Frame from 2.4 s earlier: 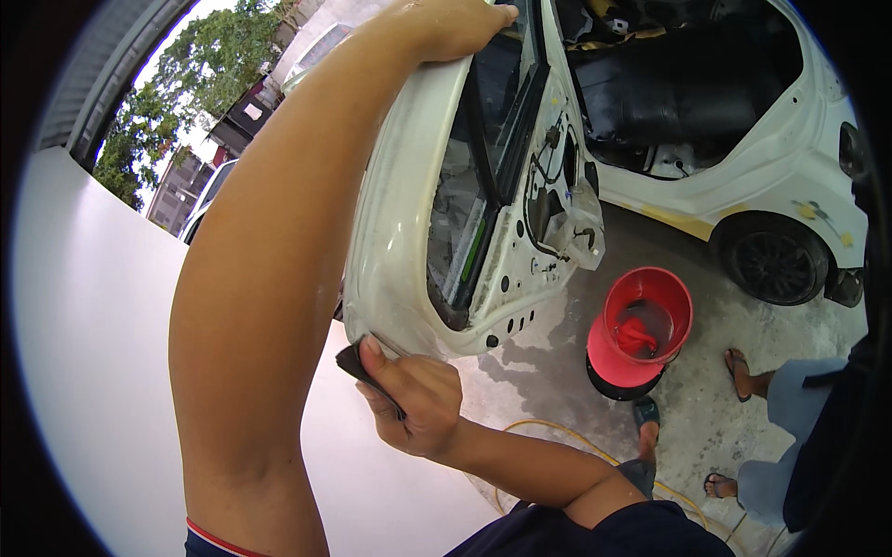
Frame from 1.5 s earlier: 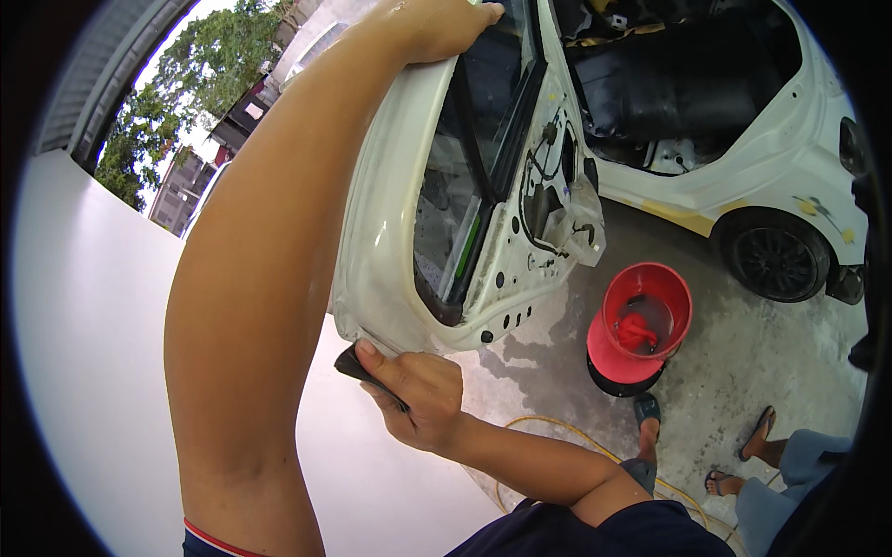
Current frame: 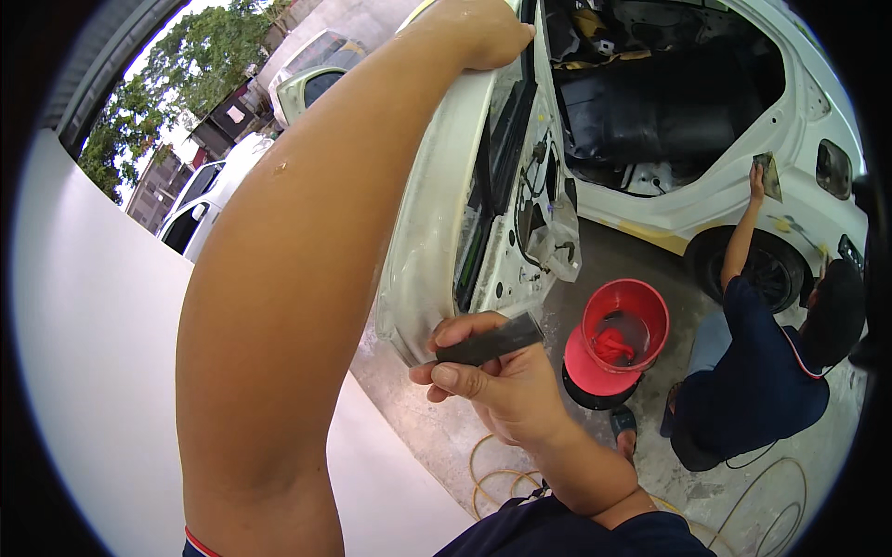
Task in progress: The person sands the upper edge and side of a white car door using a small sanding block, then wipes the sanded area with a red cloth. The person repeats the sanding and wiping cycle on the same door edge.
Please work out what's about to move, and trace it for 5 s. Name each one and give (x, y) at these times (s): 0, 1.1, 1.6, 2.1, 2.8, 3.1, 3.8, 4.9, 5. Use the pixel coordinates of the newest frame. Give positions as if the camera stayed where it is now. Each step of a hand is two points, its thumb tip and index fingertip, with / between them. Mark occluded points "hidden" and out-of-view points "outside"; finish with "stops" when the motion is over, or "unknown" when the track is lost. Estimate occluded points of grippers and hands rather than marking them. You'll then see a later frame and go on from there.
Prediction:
small dark sanding block: (491, 341) (448, 383) (464, 354) (420, 345) (413, 350) (409, 357) (410, 345) (402, 338) (403, 348)
right hand: (443, 365)/(442, 337) (420, 375)/(417, 334) (431, 361)/(443, 311) (407, 347)/(416, 324) (405, 352)/(409, 332) (404, 353)/(409, 329) (399, 349)/(407, 327) (410, 343)/(404, 320) (409, 343)/(402, 321)

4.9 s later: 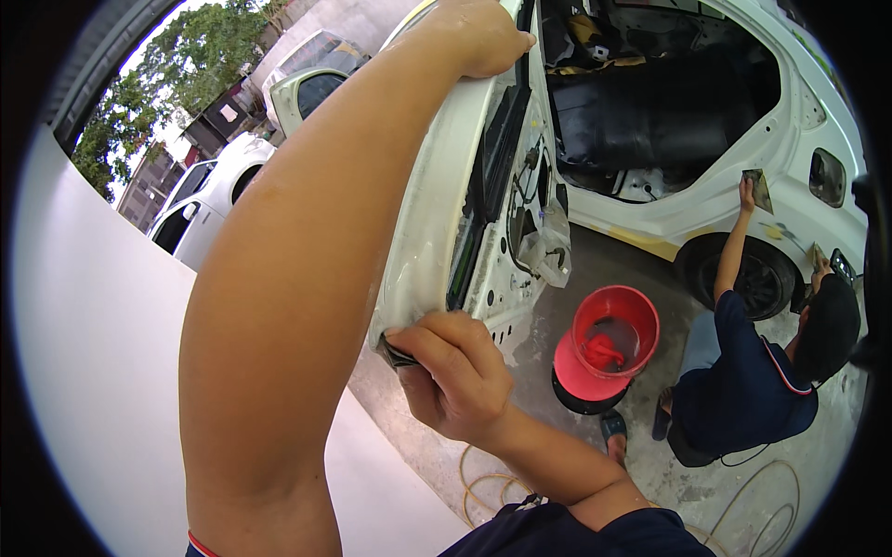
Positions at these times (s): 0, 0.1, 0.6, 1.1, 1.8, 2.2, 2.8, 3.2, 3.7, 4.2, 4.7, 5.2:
small dark sanding block: (394, 354) (396, 364) (401, 363) (394, 355) (395, 367) (397, 369) (394, 353) (403, 360) (416, 369) (398, 367) (392, 371) (386, 365)
left hand: (516, 56)/(490, 59) (514, 55)/(488, 58) (514, 45)/(485, 43) (513, 56)/(488, 57) (524, 50)/(488, 47) (520, 49)/(484, 42) (520, 42)/(492, 29) (518, 54)/(493, 37) (514, 51)/(488, 36) (522, 38)/(482, 5) (526, 38)/outside (523, 35)/outside
right hand: (403, 358)/(397, 337) (401, 359)/(394, 338) (405, 354)/(396, 338) (404, 356)/(395, 337) (405, 358)/(393, 340) (406, 365)/(396, 347) (405, 353)/(397, 334) (401, 357)/(397, 332) (415, 365)/(413, 347) (403, 357)/(394, 340) (401, 358)/(386, 343) (399, 359)/(384, 343)

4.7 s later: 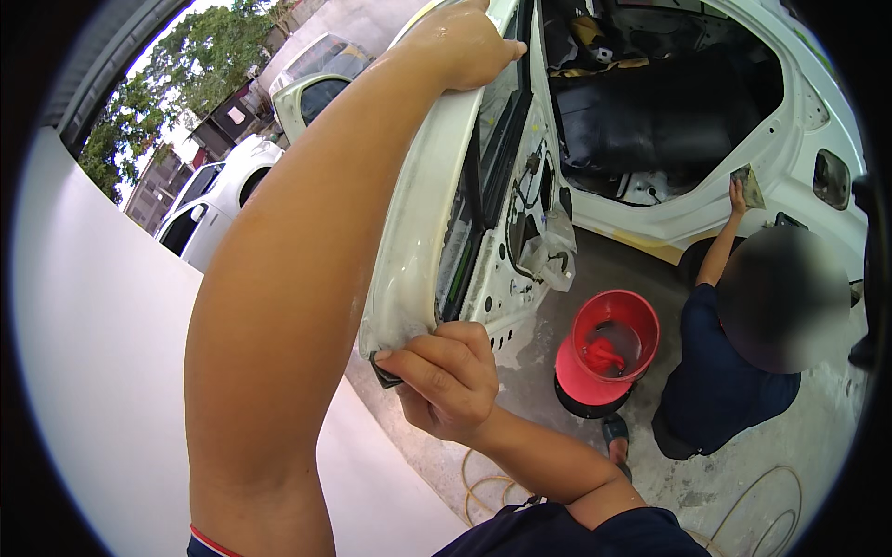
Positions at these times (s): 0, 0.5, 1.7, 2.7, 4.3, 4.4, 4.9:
small dark sanding block: (385, 373) (379, 368) (369, 366) (377, 360) (367, 375) (378, 364) (371, 349)
left hand: (518, 47)/(470, 4) (516, 44)/outside (515, 56)/(483, 37) (519, 49)/(467, 1) (517, 50)/(465, 5) (518, 52)/(465, 9) (517, 45)/outside

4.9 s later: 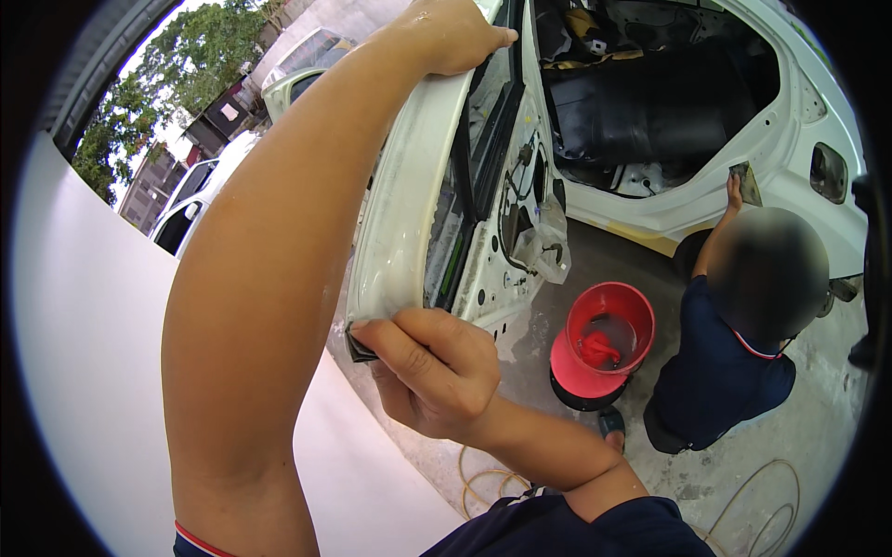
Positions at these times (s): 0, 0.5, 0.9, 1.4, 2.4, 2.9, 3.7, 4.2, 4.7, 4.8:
small dark sanding block: (358, 345) (375, 350) (389, 356) (421, 357) (412, 362) (398, 348) (398, 352) (392, 351) stops
left hand: (506, 35)/outside (506, 39)/outside (507, 38)/outside (504, 56)/(482, 33) (504, 32)/(461, 4) (507, 46)/(488, 44) (511, 40)/(462, 8) (507, 35)/outside stops
right hand: (386, 344)/(365, 327) (376, 345)/(369, 327) (373, 343)/(369, 323) (387, 353)/(400, 341) (383, 342)/(391, 325) (377, 333)/(382, 328) (371, 342)/(378, 334) (365, 334)/(377, 336) (364, 333)/(380, 334) (360, 328)/(374, 328)

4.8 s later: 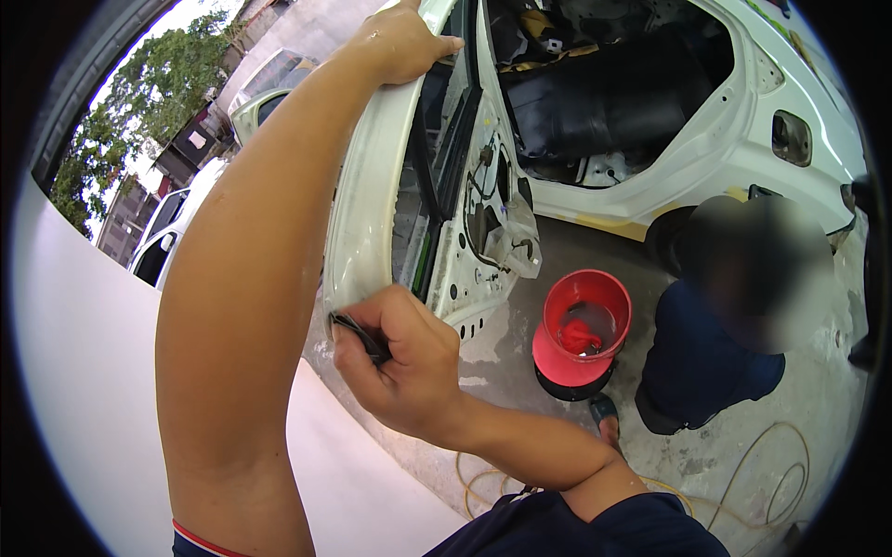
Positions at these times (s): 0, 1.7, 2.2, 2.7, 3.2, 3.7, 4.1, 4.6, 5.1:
small dark sanding block: (362, 337) (571, 337) (542, 304) hidden hidden hidden (557, 343) (602, 340) hidden
red cloth: (578, 336) (574, 336) (559, 305) (560, 288) (549, 314) (568, 305) (556, 377) (424, 323) (422, 353)
white rear car door: (440, 219) (445, 203) (454, 196) stops
left hand: (458, 45)/(407, 7) (475, 106)/(437, 88) (525, 382)/(502, 337) (528, 293)/(525, 274) (536, 304)/(536, 297) (545, 298)/(542, 310) (521, 382)/(522, 375) (323, 371)/(331, 380) (369, 396)/(361, 396)
right hand: (337, 320)/(350, 317) (562, 346)/(573, 347) (533, 313)/(540, 319) (572, 285)/(570, 293) (526, 280)/(512, 297) (548, 297)/(538, 311) (544, 326)/(541, 343) (589, 328)/(590, 342) (631, 284)/(633, 298)

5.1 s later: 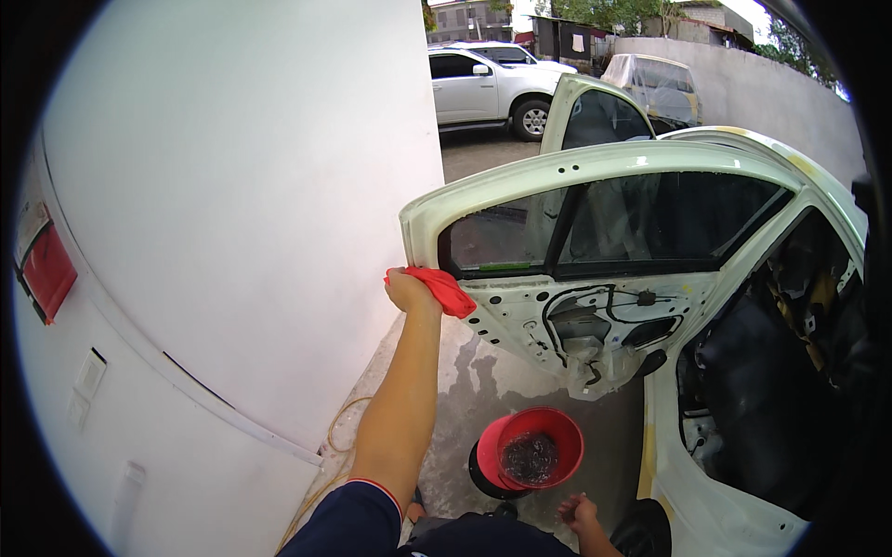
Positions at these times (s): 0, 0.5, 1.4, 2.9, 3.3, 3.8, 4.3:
small dark sanding block: hidden hidden hidden hidden hidden (521, 439) (442, 378)
red cloth: (440, 290) (411, 230) (403, 213) (556, 414) (533, 438) (492, 425) (492, 425)
left hand: (406, 268)/(403, 263) (435, 233)/(423, 207) (479, 195)/(480, 175) (509, 373)/(521, 382) (429, 443)/(423, 441) (382, 463)/(380, 464) (439, 370)/(443, 372)
right hand: (583, 493)/(570, 498) (587, 477)/(573, 483) (568, 482)/(554, 490) (541, 399)/(528, 402) (536, 426)/(539, 424) (526, 415)/(520, 426) (458, 357)/(450, 359)

